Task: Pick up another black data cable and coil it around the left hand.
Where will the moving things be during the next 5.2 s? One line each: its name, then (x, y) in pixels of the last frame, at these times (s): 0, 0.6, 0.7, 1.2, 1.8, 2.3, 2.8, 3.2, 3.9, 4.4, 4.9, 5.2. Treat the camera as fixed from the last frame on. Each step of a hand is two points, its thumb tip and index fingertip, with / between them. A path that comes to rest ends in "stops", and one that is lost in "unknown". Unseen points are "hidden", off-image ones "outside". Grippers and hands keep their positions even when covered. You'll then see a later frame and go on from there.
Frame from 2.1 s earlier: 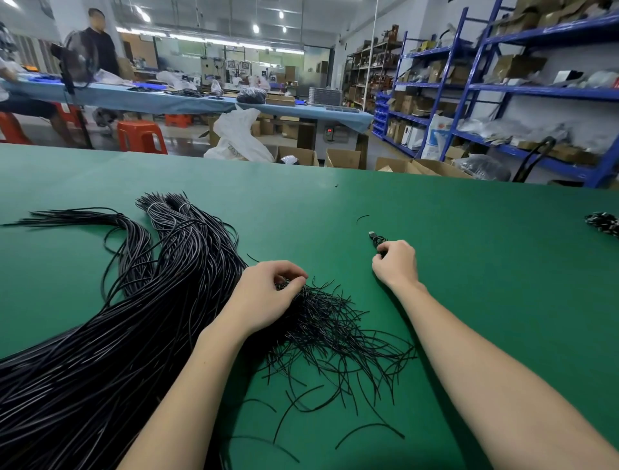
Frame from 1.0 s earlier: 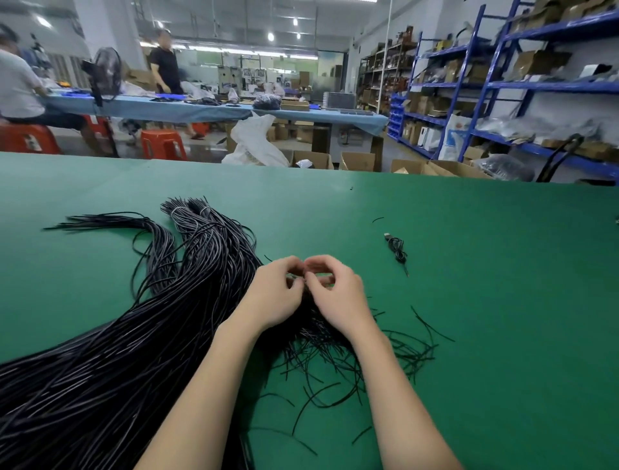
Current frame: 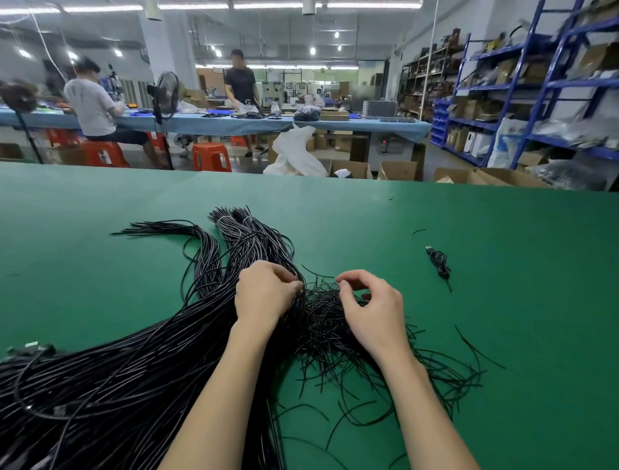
black USB data cable: (290, 281) (361, 267) (390, 252) (333, 236) (357, 287) (329, 259) (324, 272) (341, 311) (330, 268) (307, 267) (339, 311) (333, 283)
left hand: (303, 280)/(297, 280) (367, 279)/(359, 287) (360, 298)/(351, 318) (321, 236)/(328, 243) (362, 281)/(371, 295) (328, 225)/(355, 220) (310, 209)/(366, 213) (389, 264)/(411, 344) (344, 238)/(364, 282) (306, 211)/(358, 212) (378, 270)/(392, 329) (348, 238)/(377, 270)
right hand: (342, 282)/(336, 283) (367, 253)/(362, 256) (396, 246)/(392, 250) (335, 307)/(323, 308) (373, 250)/(360, 272) (341, 271)/(335, 278) (339, 292)/(338, 320) (364, 301)/(367, 309) (350, 270)/(345, 282) (324, 292)/(349, 330) (350, 264)/(370, 279) (350, 250)/(354, 275)

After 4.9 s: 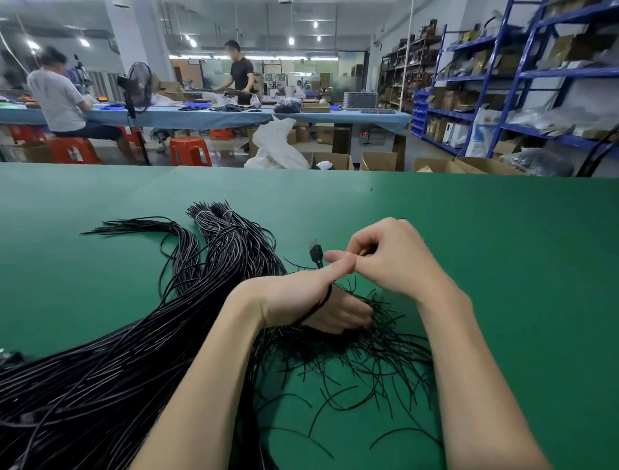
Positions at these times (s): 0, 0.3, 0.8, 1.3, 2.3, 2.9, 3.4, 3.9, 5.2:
black USB data cable: (319, 300) (312, 273) (298, 247) (326, 289) (332, 273) (337, 276) (333, 280) (330, 272) (338, 262)
left hand: (355, 257)/(372, 315) (325, 227)/(356, 259) (293, 196)/(341, 196) (352, 247)/(371, 291) (365, 271)/(356, 299) (370, 279)/(350, 300) (369, 278)/(345, 300) (359, 250)/(348, 278) (343, 245)/(354, 262)
right hand: (327, 253)/(349, 267) (328, 239)/(332, 263) (315, 267)/(311, 292) (344, 261)/(342, 275) (328, 237)/(325, 215) (325, 251)/(342, 278) (359, 286)/(337, 281) (354, 255)/(341, 257) (349, 235)/(341, 243)

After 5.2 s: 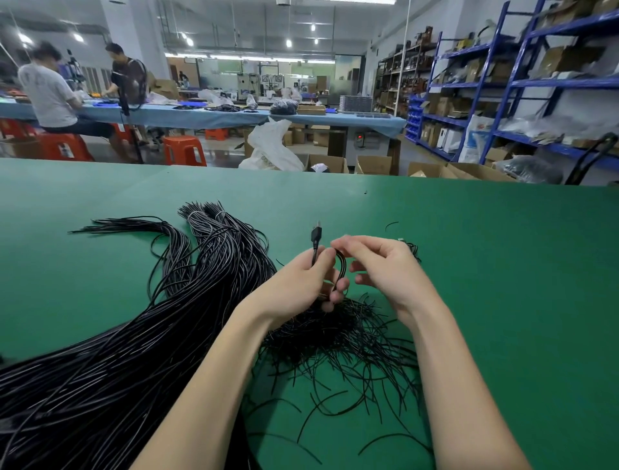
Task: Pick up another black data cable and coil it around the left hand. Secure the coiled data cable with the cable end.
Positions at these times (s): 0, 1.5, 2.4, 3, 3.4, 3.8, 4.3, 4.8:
black USB data cable: (331, 266) (351, 275) (315, 254) (308, 253) (315, 254) (315, 249) (318, 249) (326, 247)
black twist tie: hidden hidden hidden hidden (343, 299) (364, 294) (356, 252) (320, 242)
left hand: (335, 248)/(346, 265) (358, 270)/(365, 283) (315, 244)/(324, 253) (307, 251)/(319, 257) (314, 254)/(324, 260) (311, 249)/(326, 257) (314, 248)/(330, 257) (324, 247)/(332, 266)
right hand: (342, 238)/(334, 246) (353, 234)/(359, 257) (316, 290)/(320, 303) (336, 320)/(336, 314) (343, 303)/(343, 303) (364, 285)/(366, 290) (368, 250)/(366, 247) (332, 255)/(330, 255)

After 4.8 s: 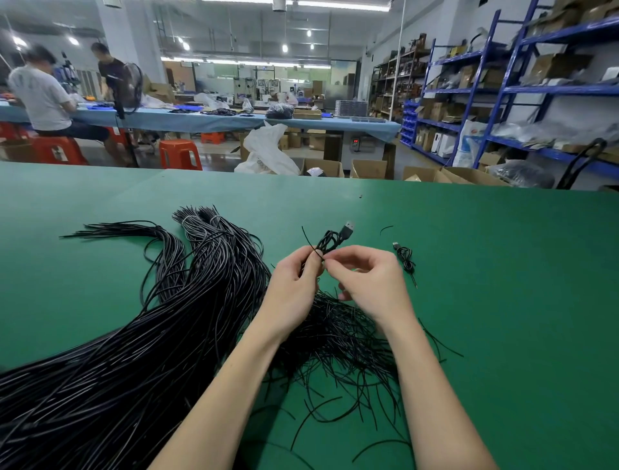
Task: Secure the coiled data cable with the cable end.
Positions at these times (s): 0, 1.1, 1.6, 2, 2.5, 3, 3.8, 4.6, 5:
black USB data cable: (320, 252) (334, 262) (350, 341) (333, 269) (325, 250) (332, 262) (320, 255) (301, 243) (311, 245)
black twist tie: (314, 247) (330, 261) (345, 319) (328, 259) (323, 250) (342, 260) (323, 254) (311, 245) (318, 248)
left hand: (319, 252)/(327, 270) (330, 256)/(316, 268) (345, 332)/(339, 331) (327, 268)/(324, 271) (323, 255)/(321, 254) (345, 265)/(344, 262) (322, 256)/(334, 261) (305, 242)/(313, 244) (316, 249)/(326, 250)
right hand: (326, 260)/(325, 260) (339, 271)/(324, 276) (343, 331)/(343, 328) (332, 259)/(334, 267) (333, 259)/(327, 257) (345, 261)/(346, 260) (326, 256)/(326, 260) (312, 249)/(314, 240) (323, 243)/(319, 252)

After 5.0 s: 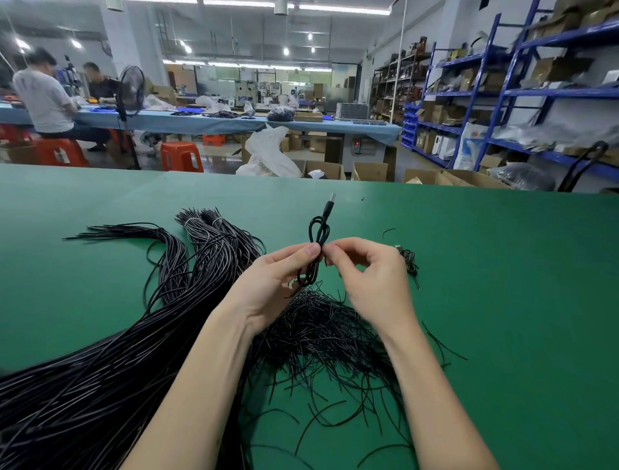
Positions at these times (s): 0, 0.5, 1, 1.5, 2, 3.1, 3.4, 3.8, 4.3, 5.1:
black USB data cable: (315, 248) (299, 248) (316, 251) (307, 253) (313, 249) (323, 259) (312, 258) (324, 258) (307, 254) (308, 254)
black twist tie: (323, 251) (310, 251) (322, 253) (314, 258) (316, 249) (327, 262) (318, 260) (327, 262) (312, 256) (313, 257)
left hand: (321, 252)/(331, 253) (303, 249)/(310, 251) (322, 252)/(322, 250) (309, 254)/(319, 260) (316, 248)/(324, 253) (326, 257)/(324, 253) (317, 255)/(322, 256) (325, 257)/(322, 252) (312, 252)/(317, 255) (311, 251)/(315, 253)
right hand: (328, 246)/(323, 255) (316, 258)/(319, 242) (320, 261)/(319, 262) (317, 262)/(316, 257) (322, 250)/(321, 256) (323, 269)/(324, 273) (320, 267)/(323, 257) (323, 270)/(328, 273) (316, 260)/(316, 260) (317, 260)/(317, 265)

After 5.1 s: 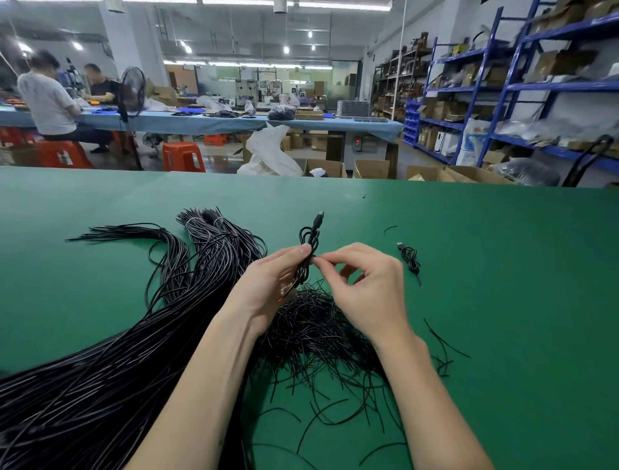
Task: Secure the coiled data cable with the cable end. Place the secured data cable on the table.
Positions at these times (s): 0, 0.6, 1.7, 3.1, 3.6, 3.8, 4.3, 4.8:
black USB data cable: (307, 252) (302, 249) (308, 264) (406, 256) stops
black twist tie: (312, 255) (310, 250) (315, 269) hidden hidden hidden hidden hidden
left hand: (311, 248)/(315, 250) (307, 244)/(310, 244) (314, 269)/(313, 267) (317, 261)/(326, 265) (314, 266)/(323, 270) (300, 270)/(303, 272) (263, 288)/(264, 288) (289, 252)/(293, 256)
right hand: (317, 258)/(317, 263) (316, 252)/(313, 253) (313, 278)/(310, 273) (383, 272)/(392, 259) (329, 297)/(326, 292) (334, 286)/(328, 286) (322, 279)/(314, 283) (301, 275)/(301, 278)

